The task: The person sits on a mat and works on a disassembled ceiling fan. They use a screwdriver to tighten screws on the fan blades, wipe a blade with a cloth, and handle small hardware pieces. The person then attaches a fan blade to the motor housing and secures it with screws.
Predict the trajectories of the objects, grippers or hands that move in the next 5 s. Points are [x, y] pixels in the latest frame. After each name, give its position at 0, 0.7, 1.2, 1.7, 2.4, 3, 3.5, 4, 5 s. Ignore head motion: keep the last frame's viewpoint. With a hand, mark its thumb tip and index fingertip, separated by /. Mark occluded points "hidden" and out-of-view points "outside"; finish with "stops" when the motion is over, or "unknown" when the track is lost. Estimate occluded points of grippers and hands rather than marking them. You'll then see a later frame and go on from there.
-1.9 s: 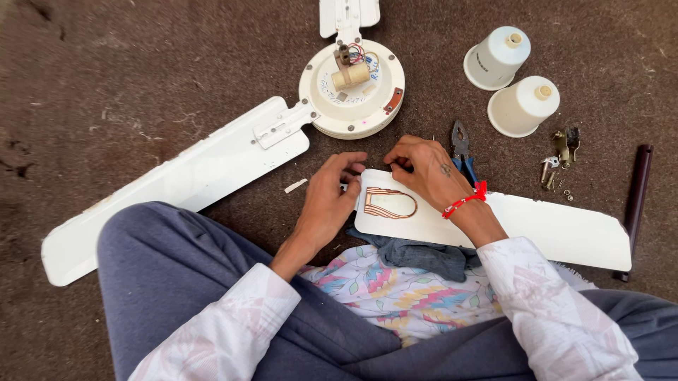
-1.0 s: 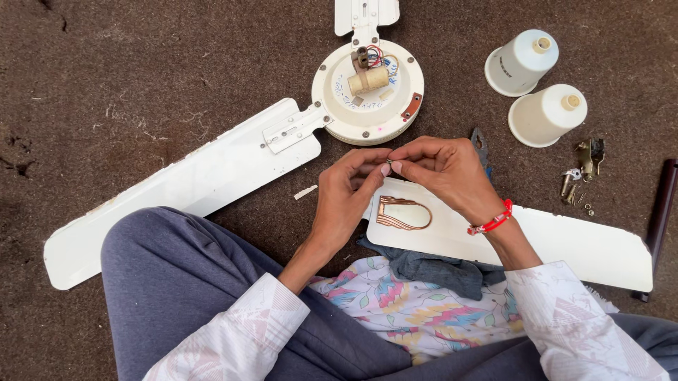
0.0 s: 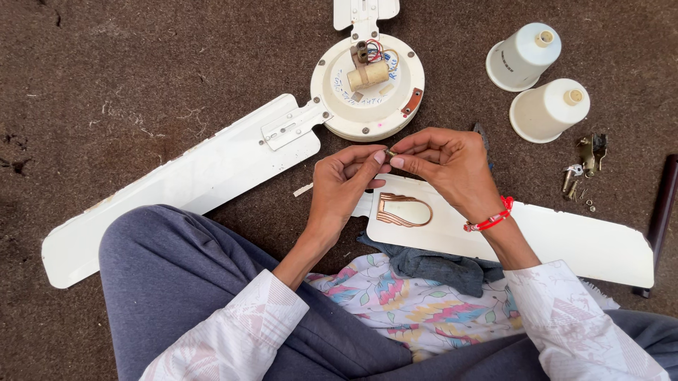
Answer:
white fan blade with copper ornament: [521, 233] [521, 233] [521, 233] [521, 233] [521, 233] [521, 233] [551, 255] [604, 287] [659, 321]
small metal screw: [389, 153] [394, 158] [392, 156] [400, 160] [411, 164] [420, 164] stops
left hand: [380, 157]/[387, 149] [385, 159]/[391, 151] [383, 157]/[390, 152] [388, 163]/[394, 155] [376, 158]/[386, 154] [377, 159]/[384, 152] [370, 170]/[374, 155] [371, 222]/[395, 177] [426, 177]/[436, 196]
right hand: [399, 160]/[399, 149] [401, 160]/[398, 139] [398, 162]/[393, 128] [393, 170]/[382, 121] [417, 166]/[411, 142] [419, 173]/[415, 146] [441, 257]/[425, 182] [466, 255]/[460, 214] [496, 283]/[524, 170]

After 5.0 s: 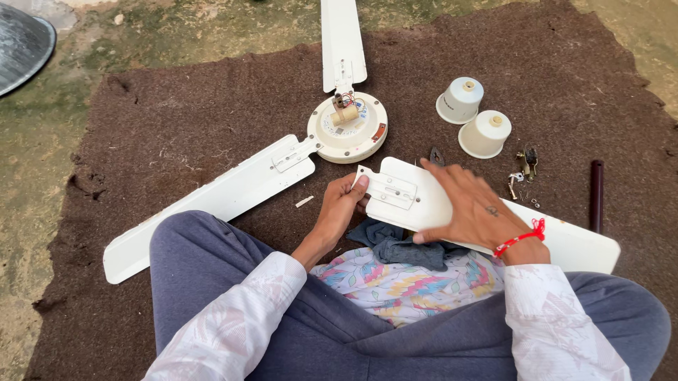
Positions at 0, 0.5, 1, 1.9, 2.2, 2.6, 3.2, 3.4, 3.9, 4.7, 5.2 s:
white fan blade with copper ornament: [494, 224] [519, 216] [520, 167] [461, 175] [480, 185] [487, 193] [463, 181] [453, 167] [441, 166] [429, 152] [442, 161]
small metal screw: [376, 183] [376, 183] [376, 183] [376, 183] [376, 183] [377, 183] [402, 124] [423, 120] [414, 120] [414, 121] [424, 118]
left hand: [365, 176]/[376, 191] [364, 167]/[377, 173] [361, 188]/[367, 178] [424, 159]/[437, 160] [442, 201]/[436, 180] [447, 206]/[443, 189] [422, 171]/[434, 171] [411, 152]/[424, 152] [405, 160]/[420, 162] [405, 153]/[419, 150] [415, 154]/[431, 154]
right hand: [419, 241]/[423, 160] [439, 229]/[427, 163] [457, 183]/[456, 117] [431, 193]/[435, 168] [379, 178]/[362, 170] [374, 180]/[367, 176] [393, 129]/[394, 121] [408, 121]/[412, 111] [401, 117]/[401, 113] [401, 118]/[403, 112] [411, 118]/[412, 108]

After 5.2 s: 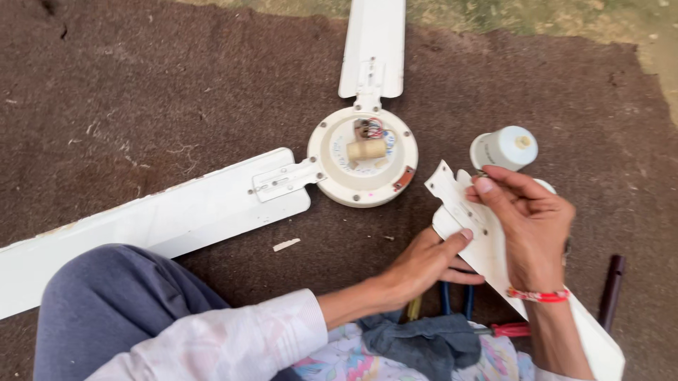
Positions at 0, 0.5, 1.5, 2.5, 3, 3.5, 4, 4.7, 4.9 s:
white fan blade with copper ornament: [509, 265] [501, 240] [527, 230] [522, 237] stops
small metal screw: [479, 174] [476, 123] [411, 151] [407, 155] [407, 158] [405, 160] [402, 163] stops
left hand: [467, 233]/[479, 229] [452, 214]/[467, 216] [441, 213]/[461, 216] [440, 212]/[461, 217] [439, 213]/[459, 219] stops
right hand: [483, 187]/[485, 171] [478, 128]/[487, 117] [420, 157]/[416, 144] [418, 161]/[412, 148] [418, 165]/[412, 152] [417, 166]/[410, 154] [416, 170]/[407, 156] [410, 174]/[405, 160] [407, 173]/[405, 161]

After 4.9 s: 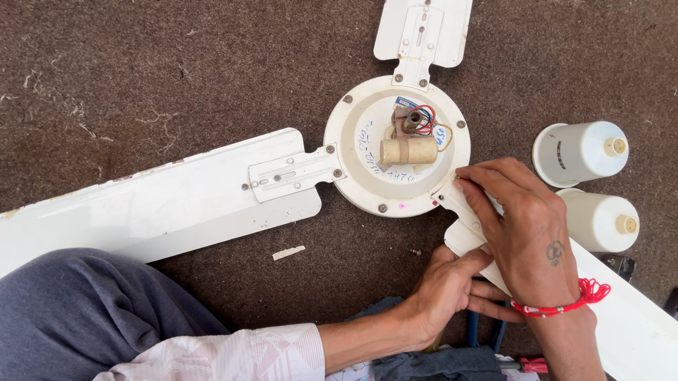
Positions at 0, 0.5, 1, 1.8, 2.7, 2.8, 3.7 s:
left hand: [487, 244]/[512, 251] [484, 246]/[511, 257] [481, 244]/[500, 255] [481, 250]/[506, 260] [481, 247]/[501, 254] stops
right hand: [467, 191]/[466, 173] [458, 183]/[470, 175] [455, 173]/[468, 173] [449, 183]/[471, 193] [453, 182]/[468, 181] stops

